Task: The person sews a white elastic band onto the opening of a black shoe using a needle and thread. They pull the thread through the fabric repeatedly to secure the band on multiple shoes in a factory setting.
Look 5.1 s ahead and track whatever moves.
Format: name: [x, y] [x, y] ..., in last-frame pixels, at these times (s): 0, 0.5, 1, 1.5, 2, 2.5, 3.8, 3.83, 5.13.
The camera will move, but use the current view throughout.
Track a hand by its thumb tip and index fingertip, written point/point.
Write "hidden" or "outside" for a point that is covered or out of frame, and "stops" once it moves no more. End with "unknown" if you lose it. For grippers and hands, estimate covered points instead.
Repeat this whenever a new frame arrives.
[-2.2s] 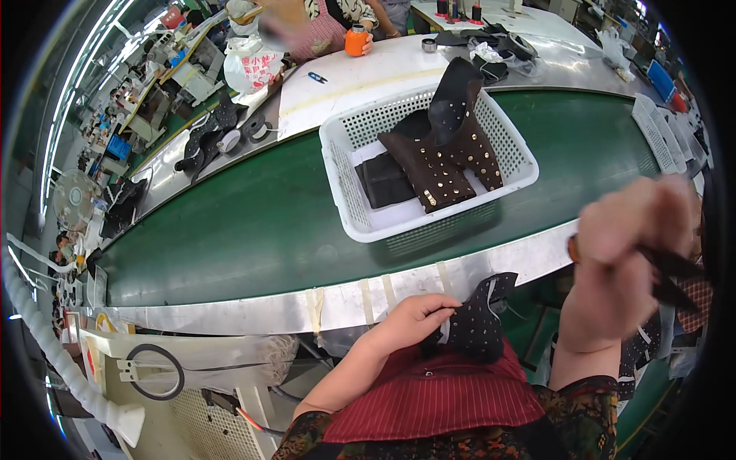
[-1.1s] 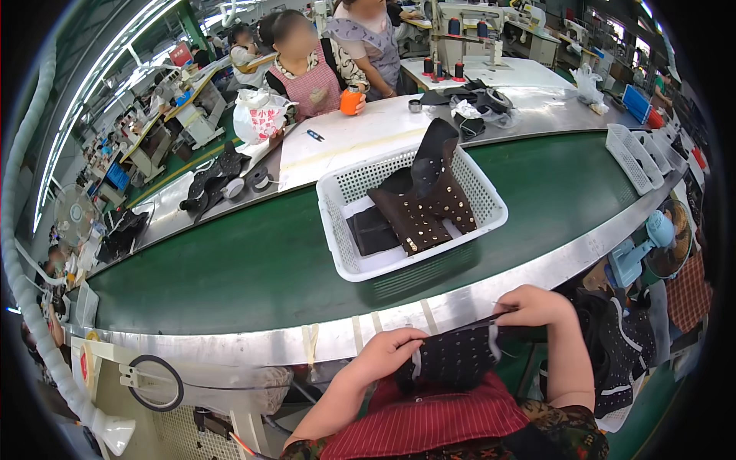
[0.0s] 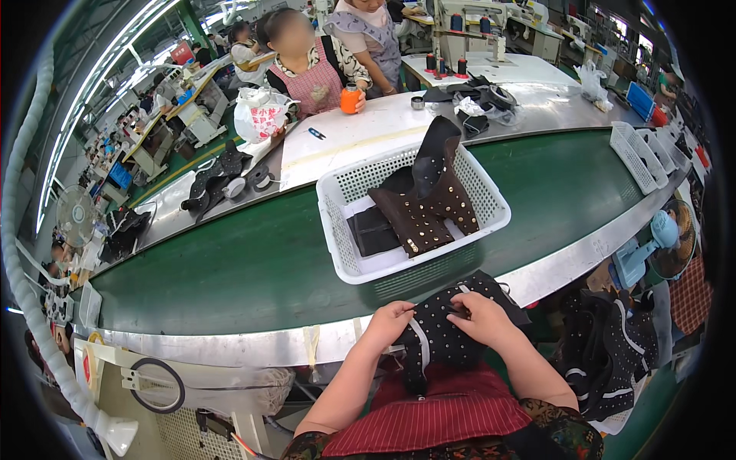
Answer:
black studded shoe upper: [449, 328] [446, 319] [446, 336] [445, 334] [439, 334] [428, 336] [443, 322] [443, 320] [478, 368]
black thread snips: [459, 309] [448, 326] [454, 320] [452, 297] [447, 302] [447, 321] [522, 259] [527, 259] hidden
long thin dark tape strip: hidden hidden [391, 358] [425, 318] [417, 316] [408, 321] [482, 291] [485, 291] [586, 410]
left hand: [412, 313]/[415, 308] [409, 315]/[411, 309] [411, 318]/[415, 313] [413, 329]/[416, 321] [406, 326]/[409, 321] [404, 324]/[407, 320] [396, 312]/[400, 297] [396, 307]/[401, 292] [478, 369]/[492, 349]
right hand: [452, 318]/[456, 304] [438, 335]/[443, 332] [439, 325]/[441, 318] [455, 301]/[452, 287] [448, 304]/[441, 291] [450, 317]/[443, 307] [525, 263]/[527, 248] [530, 262]/[533, 247] [584, 298]/[586, 294]

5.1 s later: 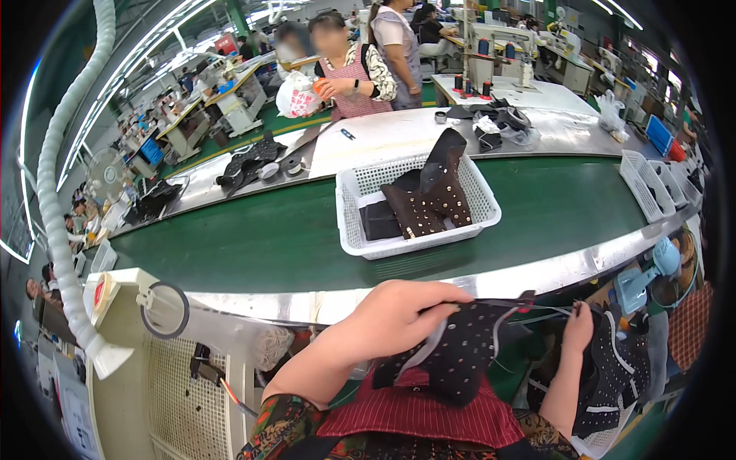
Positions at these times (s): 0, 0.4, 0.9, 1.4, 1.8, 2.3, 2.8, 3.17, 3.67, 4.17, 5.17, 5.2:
black studded shoe upper: [462, 348] [493, 330] [418, 339] [454, 325] [430, 302] [416, 293] [413, 287] [414, 279] [416, 295] [418, 295] [424, 294] [425, 295]
black thread snips: hidden hidden hidden hidden hidden [434, 278] [433, 302] [437, 298] [428, 297] [431, 292] [478, 283] [486, 279]
long thin dark tape strip: [531, 307] [559, 298] [523, 307] [523, 299] [238, 313] [260, 321] [285, 329] [282, 324] [241, 345] [255, 338] [282, 325] [283, 325]
left hand: [452, 311]/[466, 296] [485, 291]/[498, 277] [386, 307]/[394, 291] [421, 292]/[428, 284] [389, 284]/[393, 281] [389, 296]/[391, 290] [401, 306]/[411, 297] [396, 307]/[410, 301] [402, 306]/[411, 301] [407, 303]/[415, 301] [395, 288]/[398, 281] [393, 289]/[395, 281]
right hand: [576, 308]/[578, 305] [619, 315]/[612, 314] [600, 315]/[597, 317] [621, 309]/[618, 305] [542, 332]/[546, 300] [435, 282]/[430, 268] [436, 304]/[429, 289] [438, 300]/[433, 284] [432, 301]/[429, 284] [436, 297]/[432, 279] [472, 286]/[474, 272] [481, 283]/[484, 269]

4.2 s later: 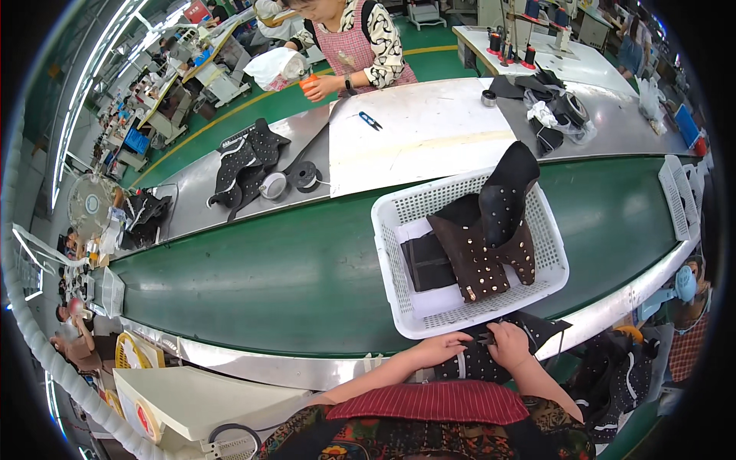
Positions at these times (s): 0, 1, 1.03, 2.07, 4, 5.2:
black studded shoe upper: [481, 356] [486, 355] [486, 355] [497, 353] [542, 448] [540, 353]
black thread snips: [488, 339] [533, 326] [540, 322] [566, 331] [552, 315] hidden
long thin dark tape strip: [312, 404] [335, 383] [336, 382] [348, 373] outside [393, 360]
left hand: [463, 349]/[469, 342] [453, 337]/[453, 326] [450, 337]/[450, 325] [457, 332]/[452, 322] outside [498, 358]/[516, 339]
right hand: [491, 341]/[490, 327] [527, 330]/[531, 316] [536, 326]/[540, 312] [561, 339]/[571, 321] [546, 319]/[550, 307] [537, 344]/[541, 340]

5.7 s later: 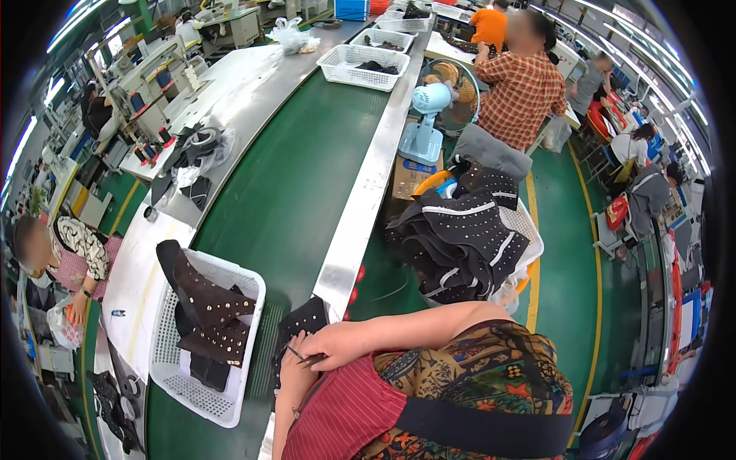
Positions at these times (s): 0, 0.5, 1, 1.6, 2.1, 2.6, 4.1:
black studded shoe upper: [298, 328] [270, 380] [266, 387] [263, 381] [288, 372] [280, 388] [277, 391]
black thread snips: [313, 359] [338, 345] [330, 343] [349, 313] [308, 303] [280, 353] [288, 357]
long thin dark tape strip: [281, 440] [279, 450] [277, 447] [323, 338] [307, 336] outside outside
left hand: [321, 357]/[319, 344] [324, 357]/[318, 341] [275, 343]/[273, 338] [267, 350]/[273, 344] [286, 379]/[286, 378] [285, 386]/[284, 382] [285, 383]/[282, 376]
right hand: [315, 368]/[309, 358] [333, 359]/[332, 353] [324, 359]/[325, 351] [346, 328]/[340, 321] [305, 310]/[296, 300] [285, 357]/[277, 349] [289, 367]/[291, 361]

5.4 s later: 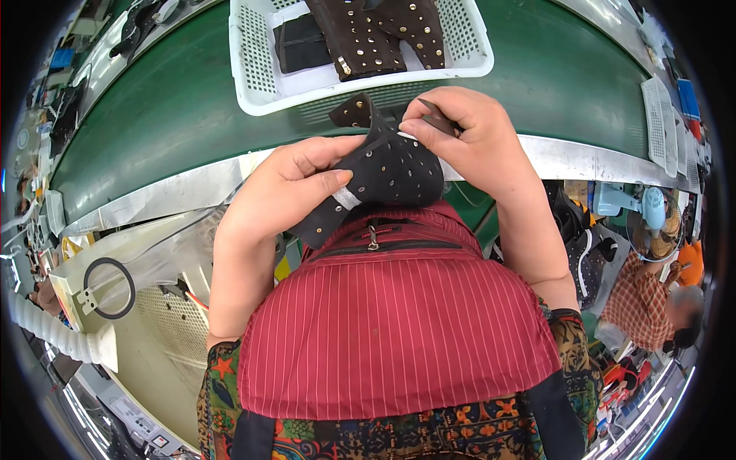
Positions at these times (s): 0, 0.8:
black studded shoe upper: [389, 172] [394, 191]
black thread snips: [439, 120] [416, 134]
long thin dark tape strip: [207, 216] [259, 184]
left hand: [349, 181]/[369, 146] [343, 209]/[367, 162]
right hand: [411, 126]/[418, 117] [395, 144]/[401, 130]

